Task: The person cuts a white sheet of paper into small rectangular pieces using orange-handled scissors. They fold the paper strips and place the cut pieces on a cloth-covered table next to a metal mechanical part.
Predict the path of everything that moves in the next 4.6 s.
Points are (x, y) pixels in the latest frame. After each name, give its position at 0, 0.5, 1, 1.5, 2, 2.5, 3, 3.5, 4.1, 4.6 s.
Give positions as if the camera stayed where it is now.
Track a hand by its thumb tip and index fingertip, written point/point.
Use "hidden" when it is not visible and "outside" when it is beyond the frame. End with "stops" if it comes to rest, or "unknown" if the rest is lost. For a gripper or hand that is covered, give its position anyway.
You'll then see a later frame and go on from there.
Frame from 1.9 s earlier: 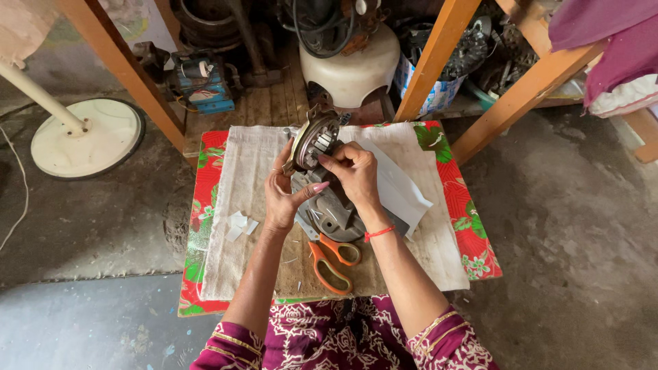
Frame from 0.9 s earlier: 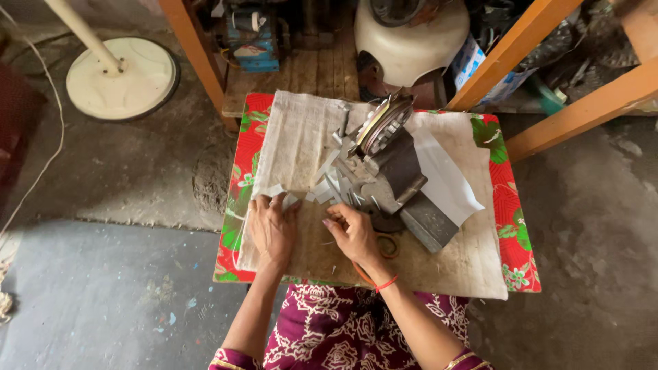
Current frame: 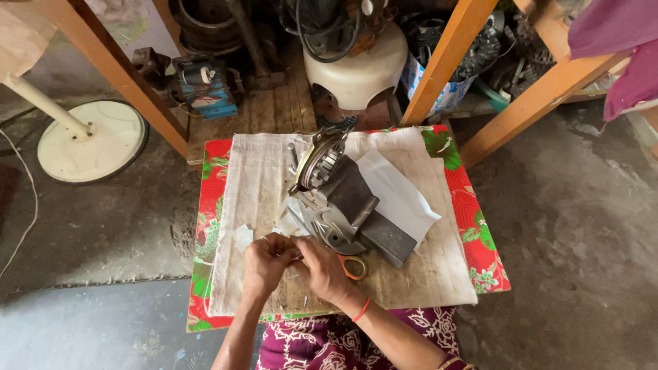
small white paper piece: (290, 250) (311, 232) (328, 180) (327, 177) (325, 178) (328, 181) (326, 178) stops
left hand: (292, 250)/(292, 244) (306, 239)/(300, 224) (289, 228)/(289, 227) (302, 244)/(299, 242) (307, 245)/(303, 247) stops
right hand: (293, 261)/(292, 236) (320, 244)/(318, 231) (335, 180)/(336, 179) (331, 179)/(332, 175) (333, 179)/(334, 178) (330, 188)/(338, 173) (336, 180)/(334, 178) (331, 177)/(333, 176) (331, 177)/(342, 158) (331, 177)/(337, 159)

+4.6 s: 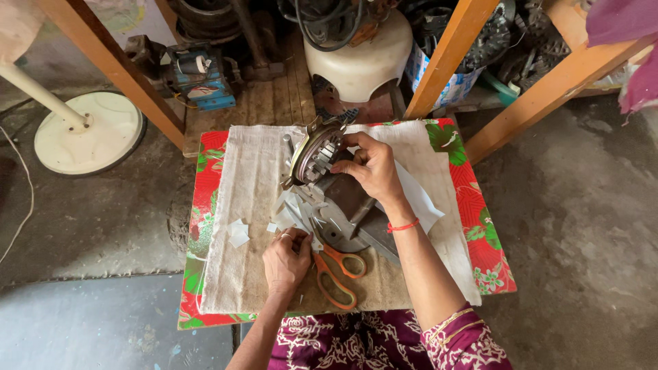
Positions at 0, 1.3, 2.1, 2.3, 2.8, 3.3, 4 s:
left hand: (309, 236)/(304, 237) (312, 157)/(316, 156) (313, 159)/(316, 158) (312, 159)/(317, 158) (313, 160)/(318, 159) (271, 162)/(274, 168) (246, 230)/(230, 224)
right hand: (334, 168)/(340, 149) (339, 177)/(340, 173) (341, 179)/(339, 173) (340, 180)/(338, 174) (339, 179)/(338, 175) (345, 176)/(350, 167) (283, 265)/(282, 254)

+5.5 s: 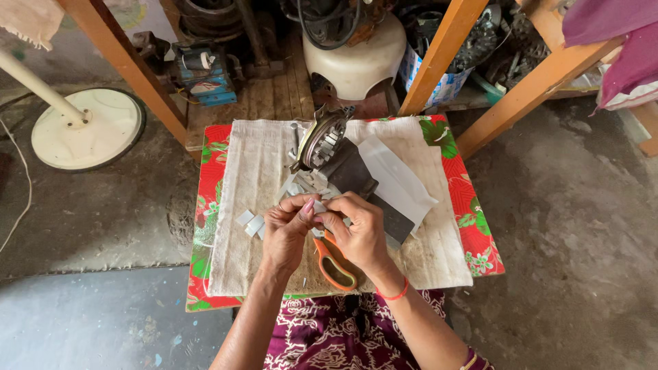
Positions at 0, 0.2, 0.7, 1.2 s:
small white paper piece: (319, 207) (321, 209) (327, 202) (335, 150)
left hand: (309, 206)/(315, 199) (311, 205)/(315, 201) (320, 200)/(320, 196) (296, 200)/(288, 197)
right hand: (319, 212)/(322, 208) (316, 218)/(322, 208) (326, 211)/(327, 207) (345, 153)/(345, 152)

